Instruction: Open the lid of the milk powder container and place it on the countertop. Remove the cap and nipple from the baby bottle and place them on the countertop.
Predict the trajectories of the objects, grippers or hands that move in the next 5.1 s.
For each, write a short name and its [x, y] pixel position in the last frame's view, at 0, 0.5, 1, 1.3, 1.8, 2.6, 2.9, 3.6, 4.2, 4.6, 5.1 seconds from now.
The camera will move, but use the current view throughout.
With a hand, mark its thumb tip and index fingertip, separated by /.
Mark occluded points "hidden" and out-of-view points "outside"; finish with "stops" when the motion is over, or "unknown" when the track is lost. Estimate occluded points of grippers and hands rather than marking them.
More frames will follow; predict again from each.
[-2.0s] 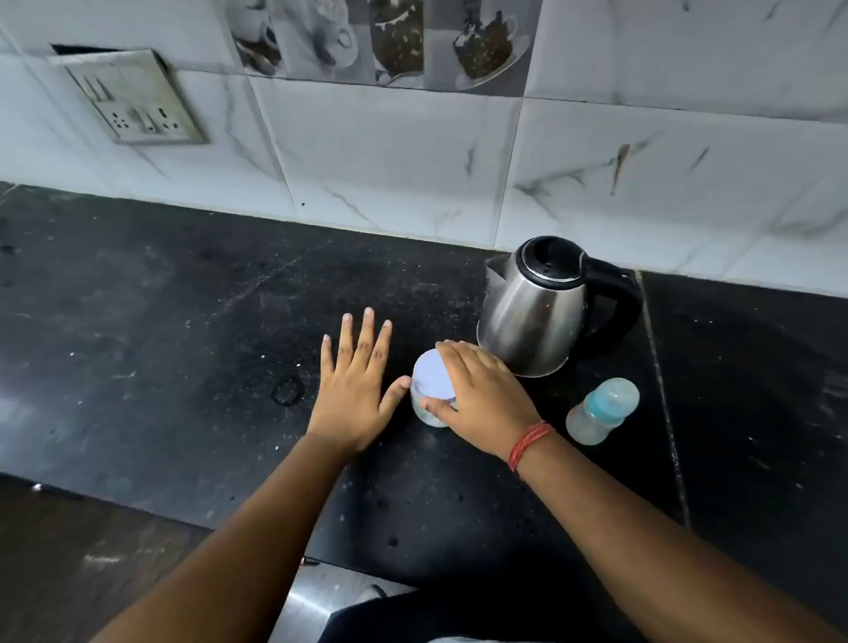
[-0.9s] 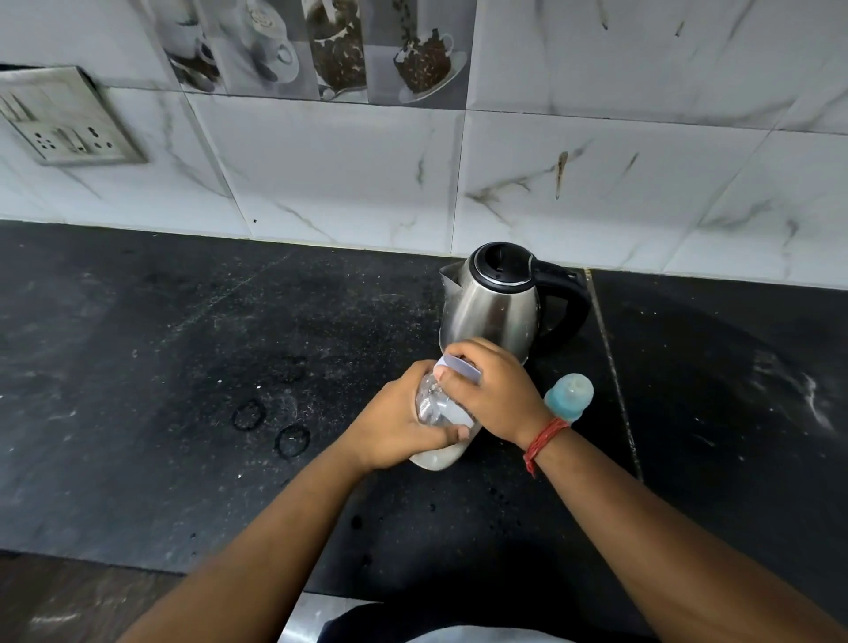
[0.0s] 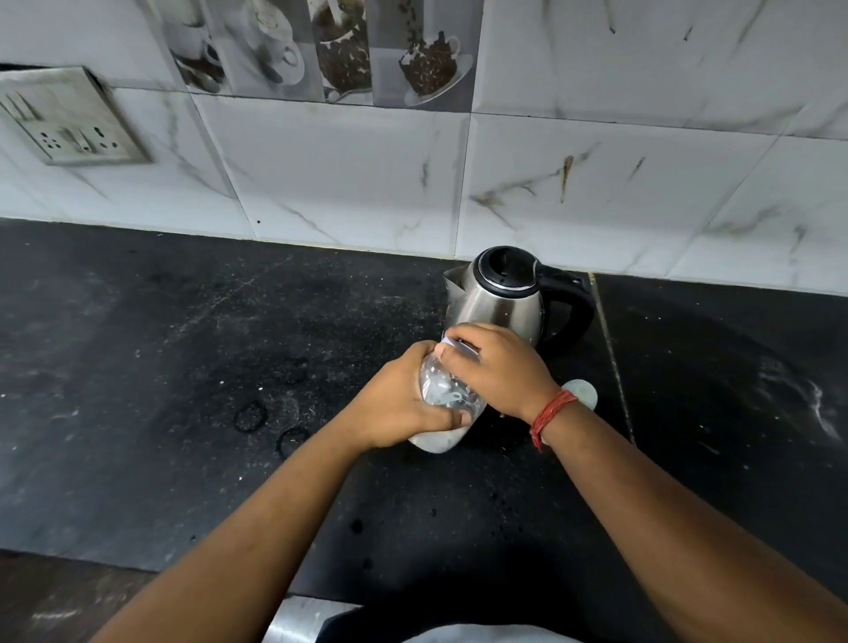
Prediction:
clear milk powder jar: [447, 402] [436, 404] [435, 397] [432, 400] [427, 394] [381, 407] stops
lavender jar lid: [460, 349] [445, 346] [447, 349] [446, 352] [444, 357] [440, 419] [442, 424] [483, 441] stops
clear baby bottle: [549, 428] [549, 428] [549, 428] [549, 428] [549, 428] [549, 428] [549, 428] [565, 430] [536, 415] [530, 414] [525, 409]
clear bottle cap: [580, 394] [580, 394] [580, 394] [580, 394] [580, 394] [580, 394] [580, 394] [578, 397] [564, 382] [558, 384] [612, 391]
bottle nipple with blue ring: [566, 410] [566, 410] [566, 410] [566, 410] [566, 410] [566, 410] [566, 410] [568, 408] [531, 392] [530, 397] [518, 383]
left hand: [469, 418]/[450, 353] [451, 413]/[446, 359] [451, 417]/[435, 346] [450, 421]/[433, 347] [440, 425]/[429, 341] [390, 446]/[374, 378] [397, 444]/[356, 366] [494, 412]/[472, 332] [533, 436]/[522, 373] [528, 434]/[514, 386] [517, 426]/[511, 380]
right hand: [442, 344]/[447, 351] [429, 355]/[414, 330] [427, 369]/[432, 331] [427, 370]/[432, 321] [459, 386]/[417, 324] [431, 447]/[457, 417] [430, 454]/[453, 405] [545, 420]/[571, 371] [527, 401]/[533, 374] [518, 376]/[526, 382] [583, 396]/[600, 376]

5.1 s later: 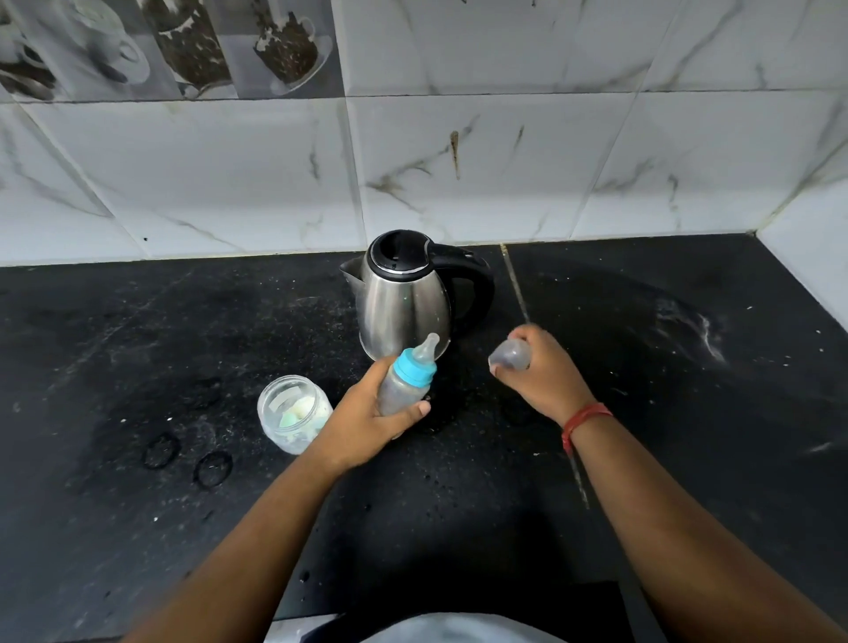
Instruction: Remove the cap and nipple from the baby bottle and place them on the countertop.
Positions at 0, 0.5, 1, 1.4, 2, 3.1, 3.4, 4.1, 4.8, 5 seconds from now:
clear baby bottle: [400, 391] [404, 392] [425, 377] [426, 378] [431, 349] [411, 376] [418, 381] [408, 367] stops
clear bottle cap: [510, 355] [522, 398] [530, 396] stops
bottle nipple with blue ring: [416, 365] [416, 367] [448, 345] [447, 325] [450, 304] [422, 320] [433, 317] [413, 311] [411, 312] [423, 300]
left hand: [427, 406]/[416, 362] [430, 407]/[417, 360] [452, 395]/[433, 346] [450, 391]/[444, 377] [449, 366]/[442, 325] [441, 383]/[439, 363] [450, 389]/[451, 375] [435, 371]/[434, 347] [433, 376]/[431, 350] [438, 379]/[431, 353]
right hand: [492, 365]/[506, 342] [506, 377]/[519, 349] [411, 347]/[413, 341] [411, 345]/[416, 336] [407, 318]/[406, 315] [389, 333]/[388, 307] [399, 344]/[388, 340] [422, 315]/[417, 271] [422, 322]/[417, 280] [438, 311]/[426, 274]

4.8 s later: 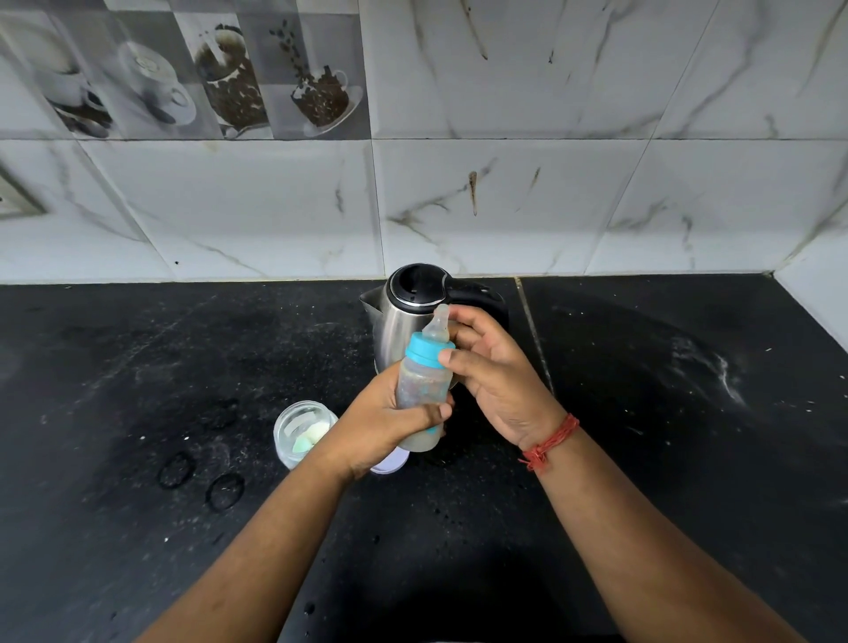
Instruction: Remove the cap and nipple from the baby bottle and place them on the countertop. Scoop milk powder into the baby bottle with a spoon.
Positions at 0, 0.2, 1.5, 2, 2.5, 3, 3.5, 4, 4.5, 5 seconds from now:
clear milk powder jar: [306, 435] [306, 435] [306, 435] [306, 435] [301, 443] [306, 440] [342, 441] [340, 417] [331, 400] [336, 408]
clear baby bottle: [423, 403] [424, 402] [449, 427] [432, 428] stops
bottle nipple with blue ring: [429, 346] [441, 335] [482, 436] stops
left hand: [449, 409]/[447, 383] [453, 413]/[448, 386] [456, 450]/[447, 413] [407, 419]/[387, 363] [317, 459]/[281, 388] [322, 460]/[302, 402] [356, 475]/[348, 410] [362, 442]/[332, 388] [355, 420]/[314, 377] [360, 434]/[322, 382]
right hand: [440, 356]/[436, 315] [456, 346]/[445, 310] [485, 446]/[478, 408] [451, 389]/[447, 356] [336, 436]/[327, 405] [348, 428]/[320, 419] [375, 480]/[358, 450] [369, 434]/[363, 419] [374, 407]/[376, 414] [381, 422]/[364, 415]

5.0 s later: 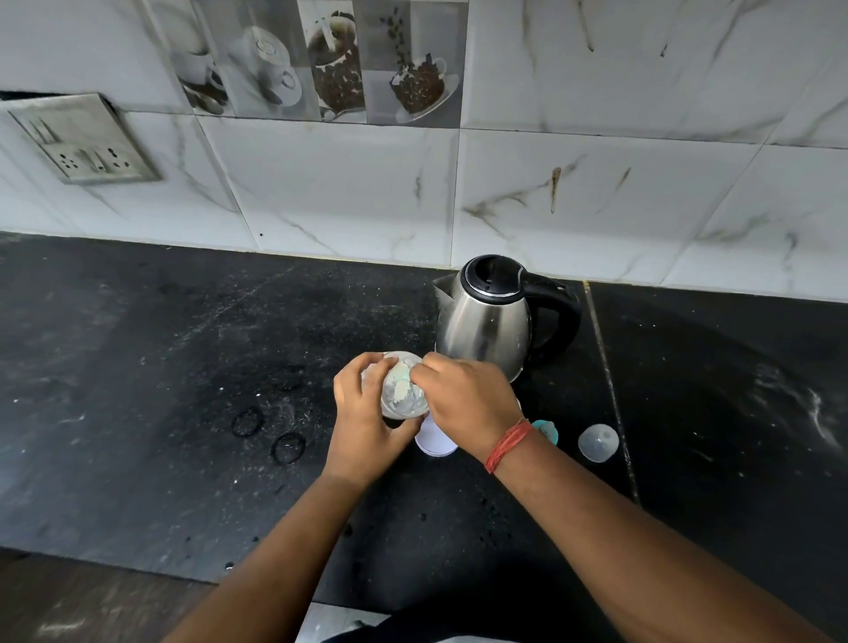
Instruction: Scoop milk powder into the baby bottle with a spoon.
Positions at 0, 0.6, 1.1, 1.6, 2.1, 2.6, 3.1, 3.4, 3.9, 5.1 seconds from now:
clear milk powder jar: [400, 386] [401, 389] [398, 384] [377, 398] [370, 399] stops
clear baby bottle: [497, 416] [497, 416] [497, 416] [497, 416] [497, 416] [497, 416] [505, 420] [501, 412] [473, 385] [469, 372]
mint green measuring spoon: [404, 379] [398, 388] [408, 386] [408, 382] [416, 374] [498, 362] [551, 378] [548, 380] [506, 367] [490, 359]
left hand: [421, 413]/[392, 359] [424, 417]/[398, 361] [419, 410]/[386, 356] [396, 419]/[365, 372] [391, 411]/[340, 359] [471, 404]/[437, 346] [521, 442]/[504, 395] [508, 431]/[507, 399] [488, 402]/[478, 357] [490, 388]/[475, 345]
right hand: [443, 404]/[429, 395] [419, 394]/[403, 397] [441, 390]/[433, 386] [440, 387]/[434, 383] [447, 381]/[443, 376] [531, 375]/[526, 369] [583, 393]/[580, 387] [581, 393]/[577, 388] [542, 376]/[536, 372] [534, 368]/[521, 367]

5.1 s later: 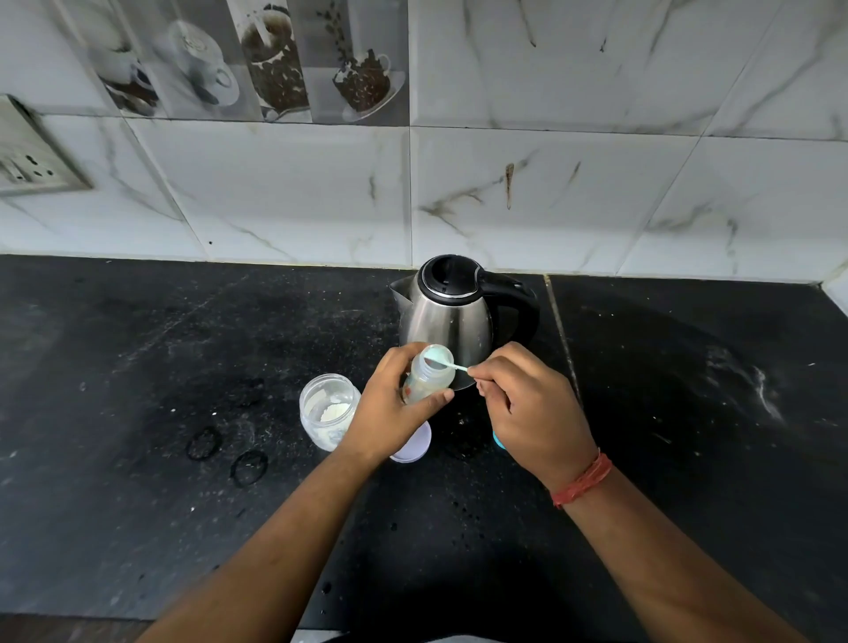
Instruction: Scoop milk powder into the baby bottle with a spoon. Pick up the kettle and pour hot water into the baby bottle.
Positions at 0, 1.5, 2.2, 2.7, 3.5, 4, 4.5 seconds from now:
clear baby bottle: [428, 377] [460, 419] stops
mint green measuring spoon: [448, 363] [505, 377] [340, 391] [324, 413] [333, 409] stops
left hand: [452, 391]/[435, 348] [461, 425]/[440, 368] [332, 430]/[291, 366] [339, 433]/[307, 369] [389, 404]/[373, 353] [466, 431]/[454, 384] [471, 436]/[458, 393]
right hand: [492, 369]/[479, 369] [534, 393]/[533, 385] [363, 383]/[350, 386] [334, 401]/[325, 389] [443, 358]/[437, 347] [519, 345]/[534, 327] [503, 319]/[503, 307]

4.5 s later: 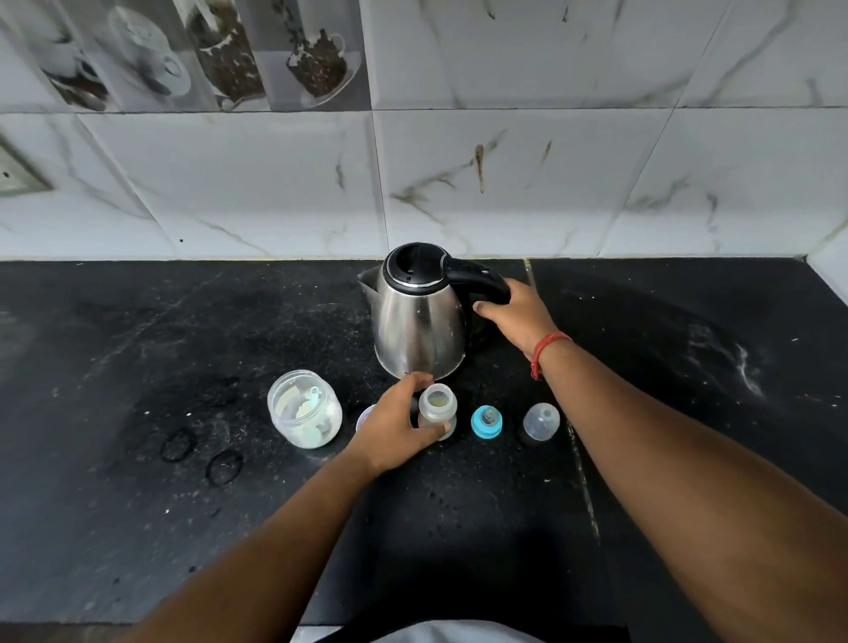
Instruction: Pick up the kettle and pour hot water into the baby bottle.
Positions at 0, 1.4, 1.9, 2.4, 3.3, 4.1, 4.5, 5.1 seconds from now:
clear baby bottle: [437, 412] [351, 332] [347, 352] [352, 367] [343, 361] [340, 354] [343, 347] [343, 335]
steel kettle with black handle: [420, 312] [463, 323] [470, 368] [479, 379] [459, 359] [450, 340] [449, 328] [450, 318]
left hand: [446, 427]/[433, 384] [377, 342]/[355, 304] [374, 366]/[355, 325] [377, 386]/[357, 338] [364, 377]/[344, 333] [365, 368]/[344, 327] [367, 361]/[348, 322] [368, 345]/[349, 310]
right hand: [475, 306]/[476, 295] [534, 303]/[531, 284] [538, 319]/[549, 320] [547, 314]/[558, 318] [516, 287]/[532, 288] [505, 265]/[512, 263] [504, 255]/[506, 250] [510, 268]/[520, 267]

